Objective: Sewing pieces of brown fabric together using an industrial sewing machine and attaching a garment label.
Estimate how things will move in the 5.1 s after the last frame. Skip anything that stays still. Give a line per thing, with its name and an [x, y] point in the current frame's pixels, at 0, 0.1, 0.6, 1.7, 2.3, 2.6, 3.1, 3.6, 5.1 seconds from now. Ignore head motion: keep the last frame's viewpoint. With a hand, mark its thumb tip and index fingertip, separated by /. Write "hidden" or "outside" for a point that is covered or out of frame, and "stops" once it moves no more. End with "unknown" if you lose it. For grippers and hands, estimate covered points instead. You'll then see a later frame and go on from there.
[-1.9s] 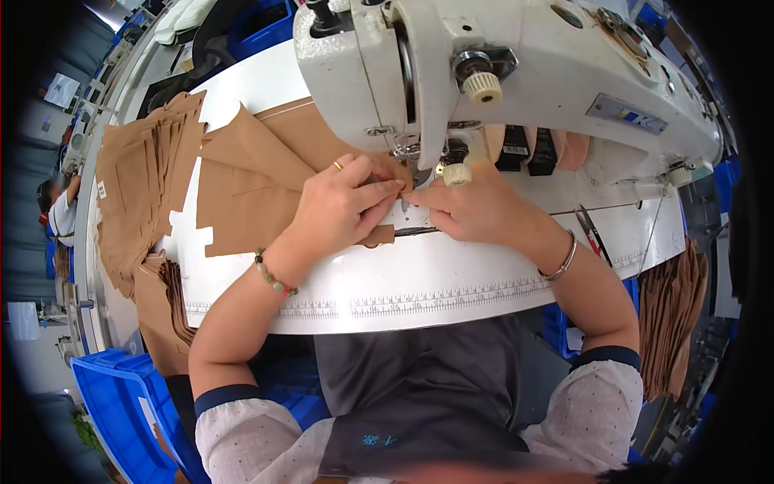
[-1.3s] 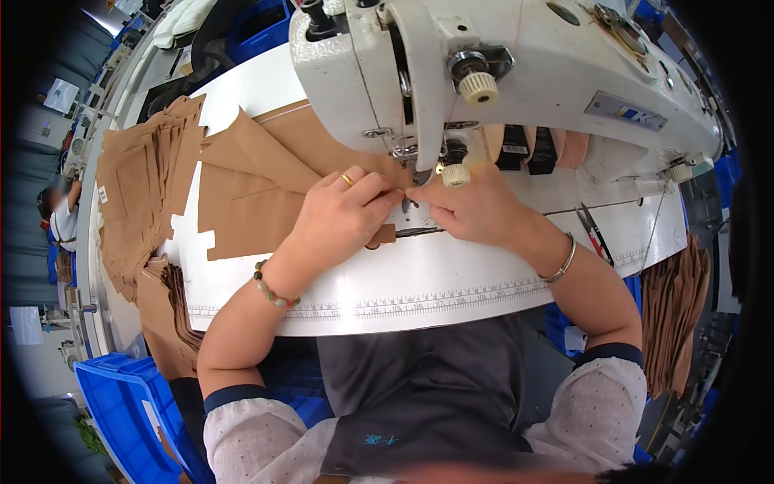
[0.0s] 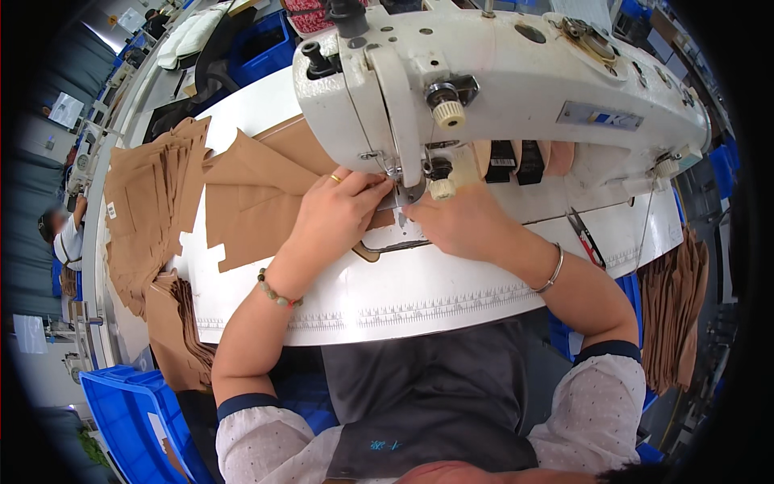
brown fabric bag lining: [284, 191] [270, 195] [315, 275] [339, 290] [338, 281] [338, 278] [337, 280] [342, 283] hidden
left hand: [365, 202]/[386, 179] [339, 198]/[347, 168] [294, 251]/[281, 246] [398, 231]/[384, 204] [392, 228]/[378, 218] [389, 214]/[379, 197] [385, 231]/[402, 211] [375, 232]/[395, 201] [460, 355]/[469, 330]
right hand: [425, 220]/[417, 214] [421, 240]/[412, 232] [397, 270]/[380, 244] [414, 274]/[409, 265] [419, 274]/[419, 267] [417, 274]/[406, 262] [418, 275]/[404, 260] [418, 260]/[407, 248] [359, 286]/[361, 279]

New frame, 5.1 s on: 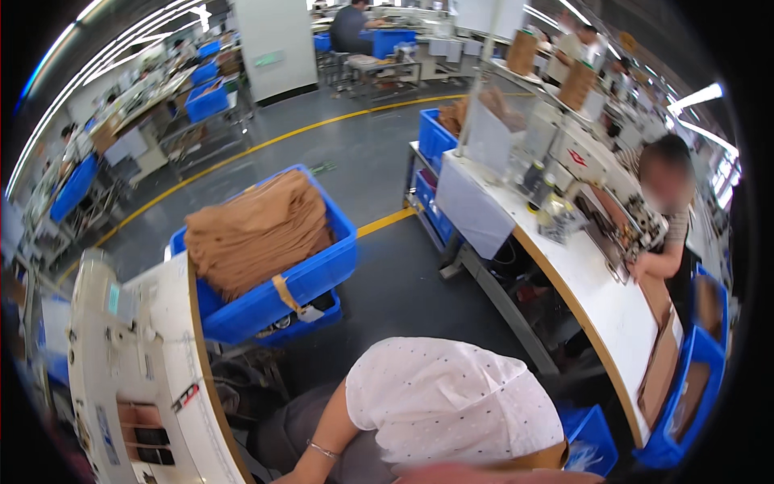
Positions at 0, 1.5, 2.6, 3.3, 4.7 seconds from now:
left hand: [292, 475]/[263, 478] [290, 450]/[267, 448] outside outside outside

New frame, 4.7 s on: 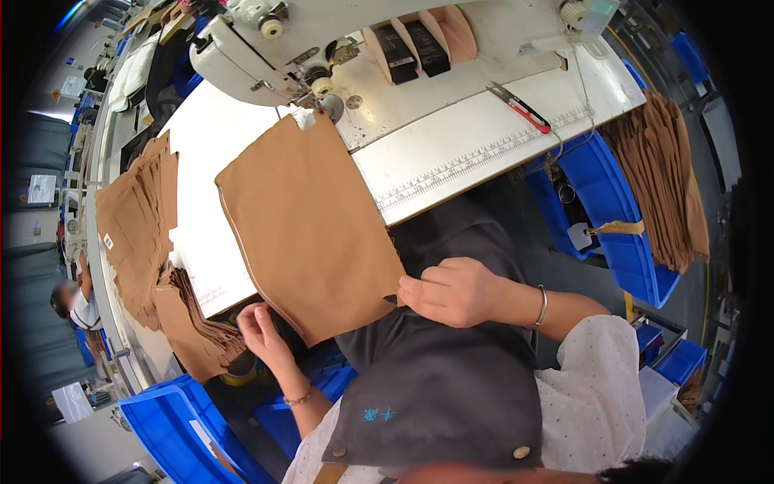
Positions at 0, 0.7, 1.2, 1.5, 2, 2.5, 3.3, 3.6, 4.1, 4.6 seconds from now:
brown fabric bag lining: [310, 224] [309, 229] [299, 210] [295, 196] [287, 181] [280, 162] [249, 136] [251, 137] [242, 126] [237, 122]
left hand: [254, 306]/[253, 308] [253, 291]/[265, 296] [251, 269]/[257, 286] [246, 250]/[249, 267] [237, 218]/[238, 235] [232, 193]/[229, 208] [303, 159]/[305, 137] [318, 172]/[324, 144] [310, 150]/[320, 124] [299, 140]/[315, 120]
right hand: [410, 298]/[417, 292] [419, 299]/[430, 293] [409, 279]/[413, 267] [396, 252]/[400, 241] [388, 214]/[379, 208] [363, 177]/[371, 172] [361, 150]/[358, 146] [368, 142]/[353, 142] [356, 132]/[330, 128] [352, 136]/[347, 134]

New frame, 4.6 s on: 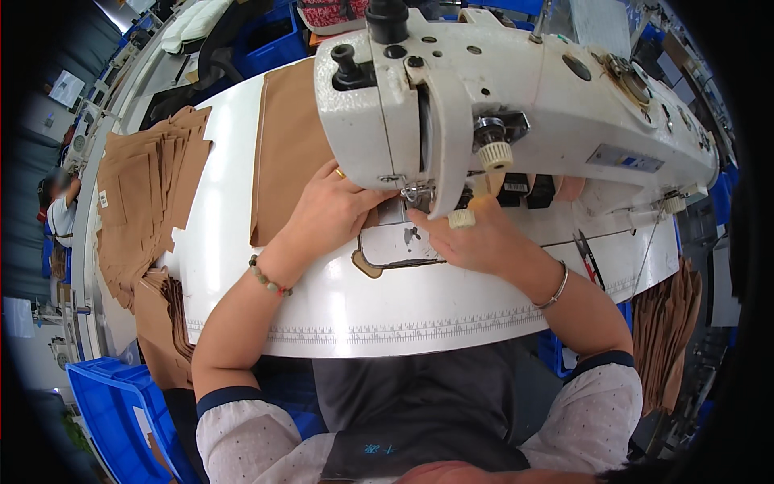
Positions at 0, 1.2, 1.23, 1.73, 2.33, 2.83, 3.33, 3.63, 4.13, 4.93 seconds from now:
brown fabric bag lining: [302, 151] [312, 261] [313, 260] [312, 262] [309, 263] [311, 263] [314, 261] [315, 260] [301, 257] [308, 263]
left hand: [366, 205]/[394, 192] [393, 223]/[383, 210] [394, 220]/[385, 208] [396, 219]/[387, 207] [390, 207]/[380, 195] [388, 201]/[389, 182] [392, 193]/[398, 172] [391, 190]/[391, 169] [407, 349]/[394, 297] [388, 337]/[391, 332]
right hand: [427, 230]/[422, 223] [414, 294]/[408, 283] [414, 294]/[409, 283] [408, 286]/[399, 276] [409, 276]/[403, 268] [416, 268]/[406, 258] [422, 260]/[408, 250] [421, 256]/[412, 247] [420, 330]/[424, 326] [427, 341]/[418, 332]

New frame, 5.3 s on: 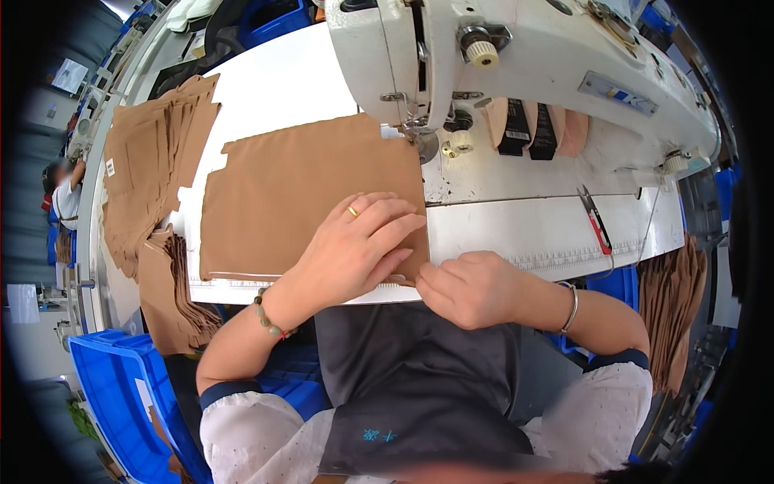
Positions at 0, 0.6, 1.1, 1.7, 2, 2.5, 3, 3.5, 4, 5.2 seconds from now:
brown fabric bag lining: [314, 200] [309, 174] [303, 141] [304, 136] [304, 135] [305, 134] [295, 128] [286, 118] [294, 213] [350, 272]
left hand: [401, 257]/[409, 233] [400, 211]/[406, 188] [392, 168]/[396, 148] [392, 191]/[401, 181] [388, 195]/[400, 183] [384, 195]/[403, 180] [386, 158]/[396, 147] [338, 164]/[333, 153] [254, 214]/[238, 215] [313, 216]/[309, 216]
right hand: [436, 292]/[440, 287] [436, 243]/[437, 239] [431, 197]/[436, 195] [431, 185]/[427, 182] [436, 190]/[418, 178] [435, 195]/[427, 186] [439, 186]/[445, 183] [432, 175]/[423, 164] [388, 237]/[392, 179] [412, 220]/[418, 204]

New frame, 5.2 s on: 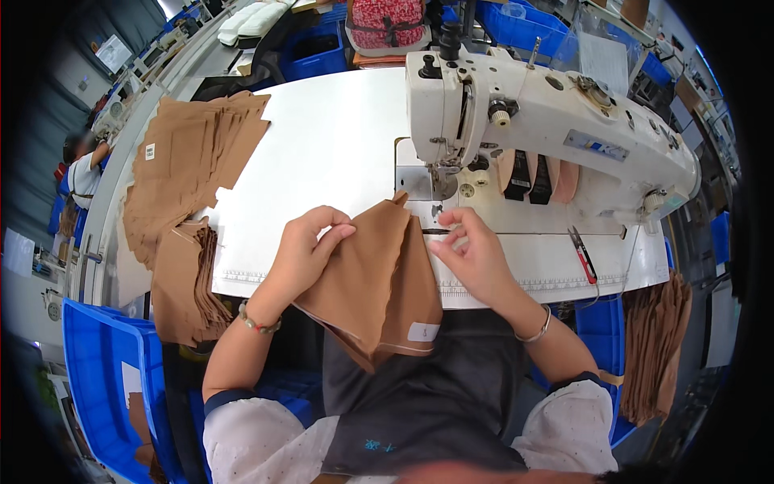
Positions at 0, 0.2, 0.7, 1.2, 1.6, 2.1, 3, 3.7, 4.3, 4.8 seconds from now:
brown fabric bag lining: [375, 281] [372, 286] [377, 314] [375, 312] [265, 287] [361, 242] [370, 225] [348, 192] [342, 206] [336, 190]
left hand: [351, 228]/[346, 229] [331, 240]/[333, 244] [363, 255]/[363, 258] [356, 244]/[365, 247] [286, 203]/[286, 203] [413, 190]/[411, 185] [424, 181]/[426, 164] [403, 229]/[416, 210] [411, 233]/[431, 209] [412, 200]/[426, 184]
right hand: [432, 242]/[437, 231] [410, 247]/[407, 248] [428, 282]/[429, 292] [426, 291]/[422, 280] [361, 288]/[347, 272] [430, 254]/[428, 244] [437, 246]/[437, 232] [437, 234]/[433, 221] [440, 256]/[435, 240] [439, 227]/[436, 213]

